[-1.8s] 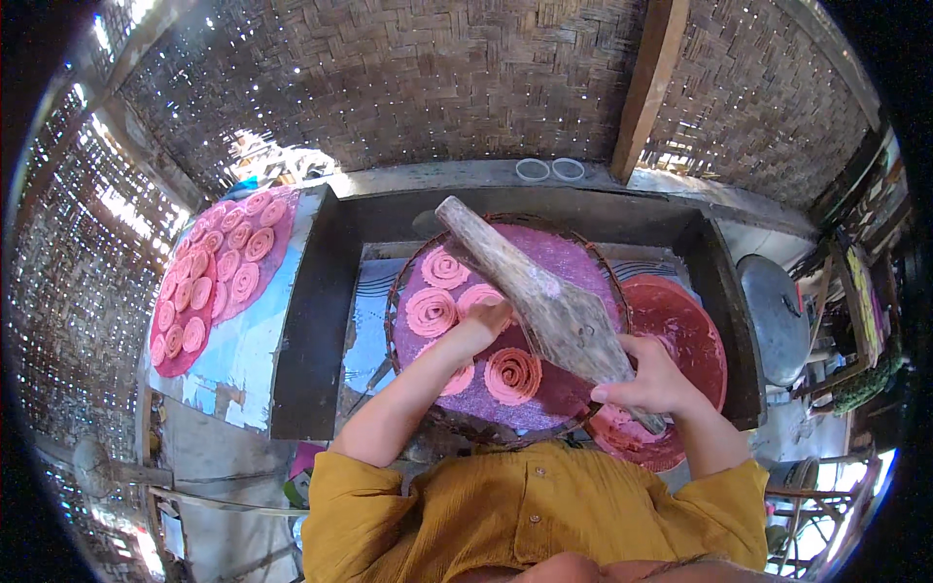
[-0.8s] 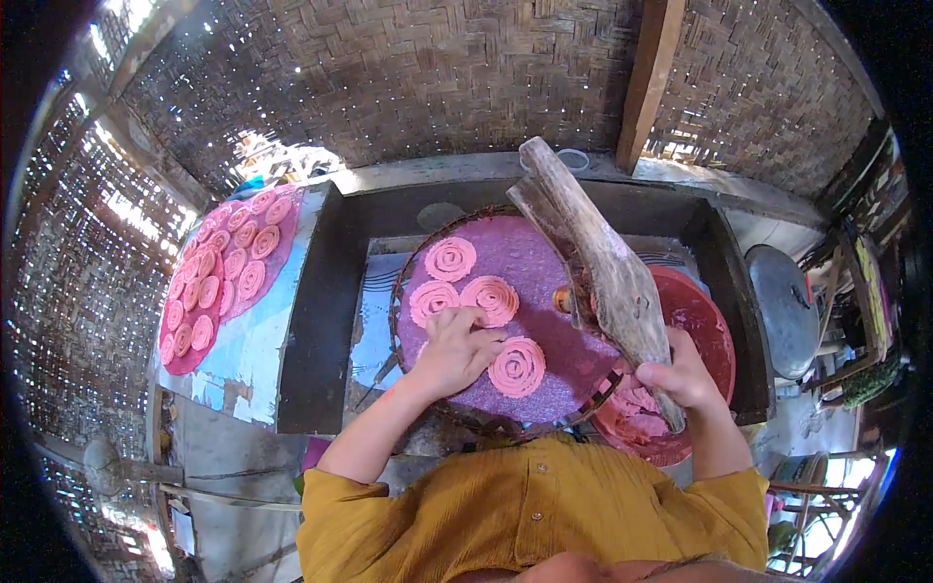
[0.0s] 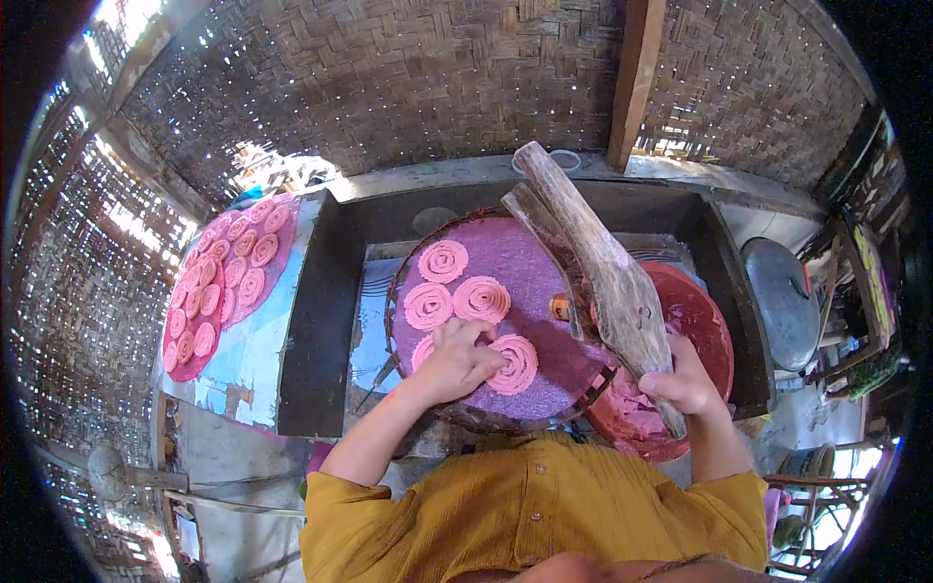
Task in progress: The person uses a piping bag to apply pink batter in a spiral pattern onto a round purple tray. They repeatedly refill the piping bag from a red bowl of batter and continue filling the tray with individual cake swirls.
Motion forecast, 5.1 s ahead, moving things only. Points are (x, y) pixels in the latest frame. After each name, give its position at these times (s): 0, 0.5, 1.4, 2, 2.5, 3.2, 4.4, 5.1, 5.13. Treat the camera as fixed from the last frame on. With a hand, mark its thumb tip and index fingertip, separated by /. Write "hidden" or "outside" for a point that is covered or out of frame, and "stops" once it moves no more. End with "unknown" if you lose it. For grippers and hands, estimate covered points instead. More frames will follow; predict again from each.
wooden press handle with white plunger: (614, 289) (589, 308) (613, 309) (602, 303) (628, 325) (598, 292) (583, 313) (617, 301) (621, 302)
wooden press handle with brass barrel: (576, 294) (541, 340) (579, 337) (569, 331) (574, 322) (545, 283) (553, 334) (582, 315) (587, 312)
left hand: (499, 367)/(499, 365) (412, 174)/(502, 148) (486, 211)/(504, 184) (448, 204)/(468, 170) (487, 221)/(508, 192) (463, 194)/(526, 178) (518, 299)/(534, 313) (528, 322)/(534, 336) (532, 327)/(537, 343)
right hand: (641, 386)/(626, 345) (646, 371)/(608, 385) (653, 349)/(645, 352) (656, 355)/(659, 357) (677, 379)/(673, 371) (636, 360)/(638, 336) (627, 378)/(622, 365) (645, 369)/(628, 360) (649, 368)/(631, 358)

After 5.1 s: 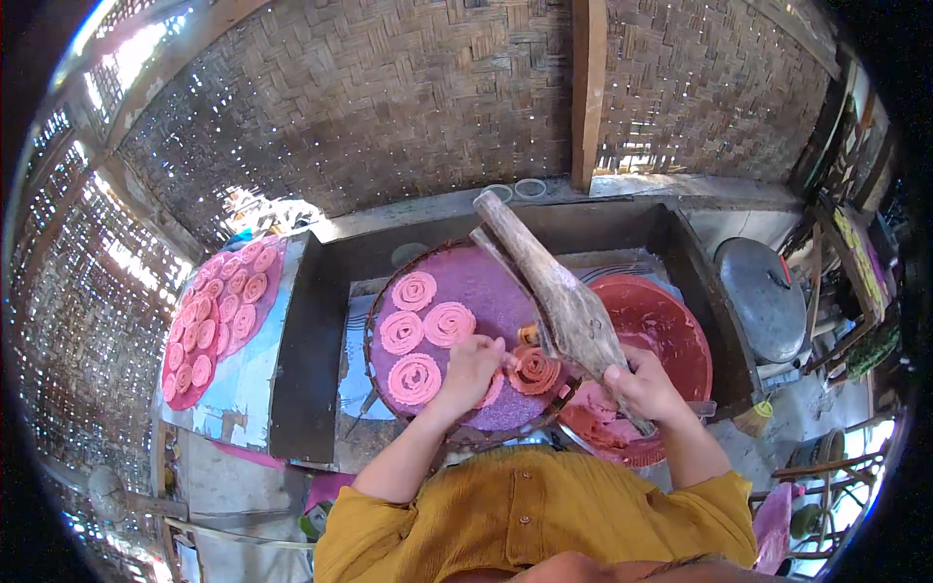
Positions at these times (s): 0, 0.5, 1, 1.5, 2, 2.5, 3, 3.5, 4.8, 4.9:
wooden press handle with white plunger: (573, 312) (595, 312) (601, 311) (572, 289) (691, 431) (732, 328) (403, 367) (334, 394) (317, 436) (318, 446)
wooden press handle with brass barrel: (541, 325) (563, 326) (569, 323) (540, 303) (628, 366) (508, 352) (284, 385) (230, 388) (203, 433) (195, 441)
flat batter spatula: (665, 411) (665, 411) (665, 411) (665, 411) (665, 411) (665, 411) (641, 419) (655, 398) (638, 416) (650, 412)
left hand: (498, 346)/(506, 361) (524, 366)/(525, 378) (540, 404)/(538, 374) (559, 324)/(548, 297) (591, 376)/(590, 363) (522, 358)/(531, 334) (282, 387)/(289, 357) (230, 407)/(229, 381) (215, 455)/(211, 426) (212, 461)/(209, 433)
right hand: (605, 371)/(592, 365) (626, 372)/(608, 365) (629, 369)/(612, 360) (607, 350)/(590, 363) (638, 411)/(668, 384) (805, 355)/(821, 325) (657, 427)/(667, 418) (681, 410)/(682, 403) (661, 428)/(660, 418) (677, 424)/(671, 409)

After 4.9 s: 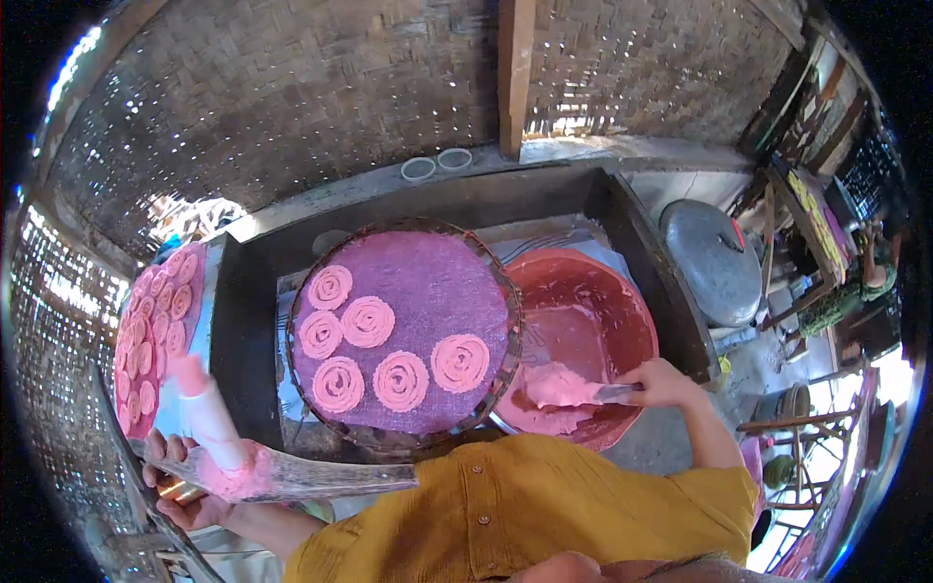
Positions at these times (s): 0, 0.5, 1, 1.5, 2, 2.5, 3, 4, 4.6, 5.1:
wooden press handle with white plunger: (255, 471) (327, 448) (275, 356) (245, 367) (313, 432) (320, 436) (233, 383) (342, 389) (416, 408) (375, 386)
wooden press handle with brass barrel: (146, 488) (353, 447) (317, 415) (291, 411) (285, 413) (272, 396) (281, 422) (278, 353) (304, 324) (286, 353)
flat batter spatula: (598, 392) (455, 411) (355, 490) (336, 462) (371, 409) (357, 411) (324, 442) (400, 361) (394, 435) (421, 452)
left hand: (165, 505)/(156, 477) (363, 449)/(350, 390) (328, 404)/(308, 357) (305, 409)/(280, 365) (293, 405)/(279, 368) (282, 386)/(269, 350) (300, 425)/(267, 384) (282, 326)/(287, 303) (312, 319)/(314, 295) (299, 323)/(299, 304)
right hand: (629, 404)/(621, 387) (514, 418)/(485, 388) (359, 459)/(344, 462) (405, 427)/(379, 437) (425, 392)/(405, 374) (414, 410)/(411, 365) (357, 433)/(378, 393) (454, 361)/(457, 343) (430, 411)/(436, 394) (471, 444)/(471, 420)

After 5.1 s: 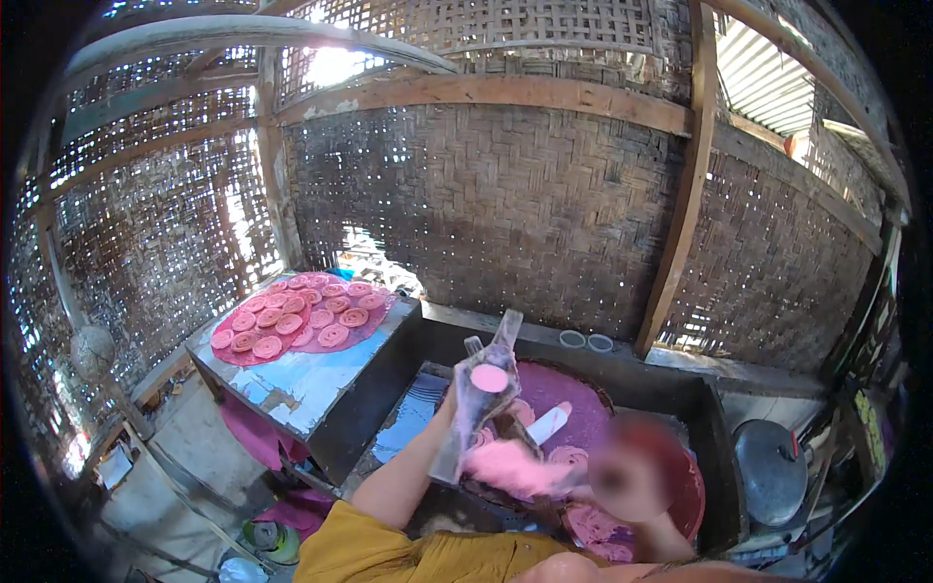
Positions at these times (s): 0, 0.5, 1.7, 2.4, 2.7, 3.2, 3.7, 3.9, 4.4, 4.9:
wooden press handle with white plunger: (531, 437) (535, 434) (546, 408) (299, 426) (289, 438) (358, 443) (571, 385) (627, 363) (581, 391) (568, 385)
wooden press handle with brass barrel: (484, 388) (450, 363) (495, 414) (348, 460) (338, 456) (401, 470) (503, 437) (579, 429) (543, 420) (531, 414)
round purple tray with woven rim: (539, 434) (539, 434) (539, 434) (526, 441) (528, 442) (515, 438) stops
flat batter spatula: (554, 477) (609, 522) hidden (642, 536) stops
left hand: (510, 374)/(515, 364) (481, 390)/(485, 373) (522, 476)/(533, 422) (343, 417)/(369, 430) (328, 428)/(363, 428) (395, 445)/(398, 418) (460, 370)/(527, 285) (548, 364)/(574, 264) (495, 324)/(516, 317) (470, 322)/(492, 315)
right hand: (585, 486)/(593, 470) (614, 518)/(618, 508) (535, 500)/(550, 435) (630, 461)/(625, 449) (608, 495)/(618, 479) (498, 515)/(497, 497) (579, 489)/(529, 486) (608, 463)/(569, 470) (614, 426)/(582, 444) (619, 434)/(592, 437)

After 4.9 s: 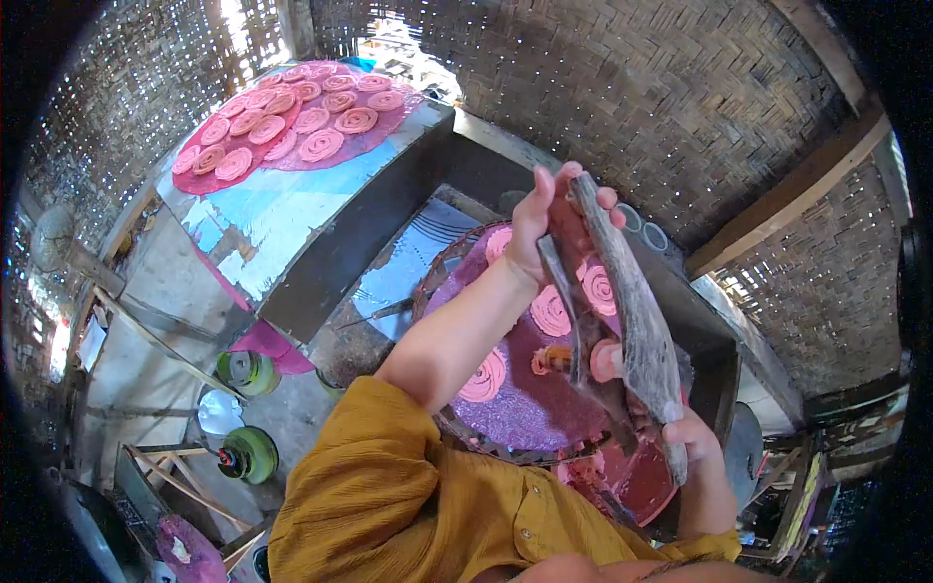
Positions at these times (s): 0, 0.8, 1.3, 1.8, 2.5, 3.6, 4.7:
wooden press handle with white plunger: (646, 338) (652, 339) (662, 359) (625, 318) (625, 321) (699, 377) (653, 394)
wooden press handle with brass barrel: (579, 356) (592, 345) (607, 357) (566, 317) (567, 303) (653, 359) (600, 414)
left hand: (531, 172)/(573, 175) (494, 141)/(554, 138) (525, 172)/(577, 180) (525, 170)/(588, 205) (501, 339)/(496, 336) (521, 416)/(536, 366) (585, 227)/(626, 220)
right hand: (671, 437)/(629, 393) (663, 467)/(641, 405) (666, 480)/(655, 417) (620, 444)/(612, 375) (608, 437)/(601, 375) (668, 478)/(648, 422) (671, 456)/(633, 439)

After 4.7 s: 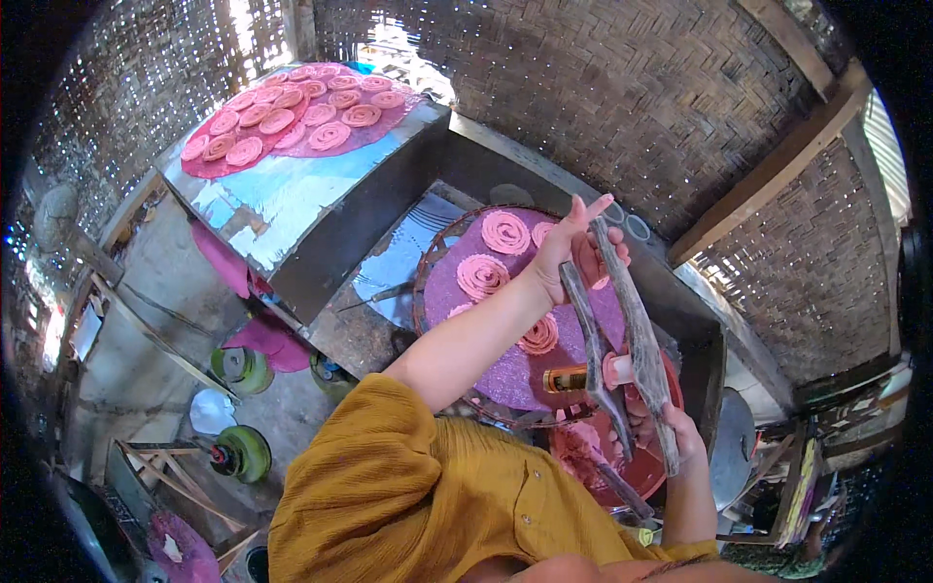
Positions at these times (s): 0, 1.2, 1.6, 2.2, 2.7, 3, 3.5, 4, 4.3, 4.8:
wooden press handle with white plunger: (643, 350) (632, 359) (659, 373) (632, 388) (632, 384) (677, 390) (726, 417) (681, 395) (630, 359) (617, 359)
wooden press handle with brass barrel: (595, 372) (586, 353) (616, 375) (594, 391) (589, 373) (637, 378) (694, 404) (638, 392) (589, 374) (578, 374)
round purple tray with woven rim: (522, 316) (522, 316) (522, 316) (522, 316) (522, 316) (522, 316) (542, 318) (526, 316) stops
left hand: (571, 198)/(607, 196) (501, 166)/(596, 142) (532, 182)/(631, 162) (519, 179)/(627, 176) (572, 357)/(567, 369) (551, 380)/(546, 368) (588, 414)/(581, 392) (656, 215)/(701, 258) (573, 188)/(629, 210) (531, 206)/(584, 210)
right hand: (666, 412)/(628, 404) (648, 469)/(634, 440) (668, 491)/(658, 458) (640, 502)/(632, 460) (631, 484)/(621, 441) (662, 473)/(639, 441) (703, 485)/(675, 458) (672, 477)/(629, 456) (649, 407)/(606, 423) (644, 404)/(618, 431)

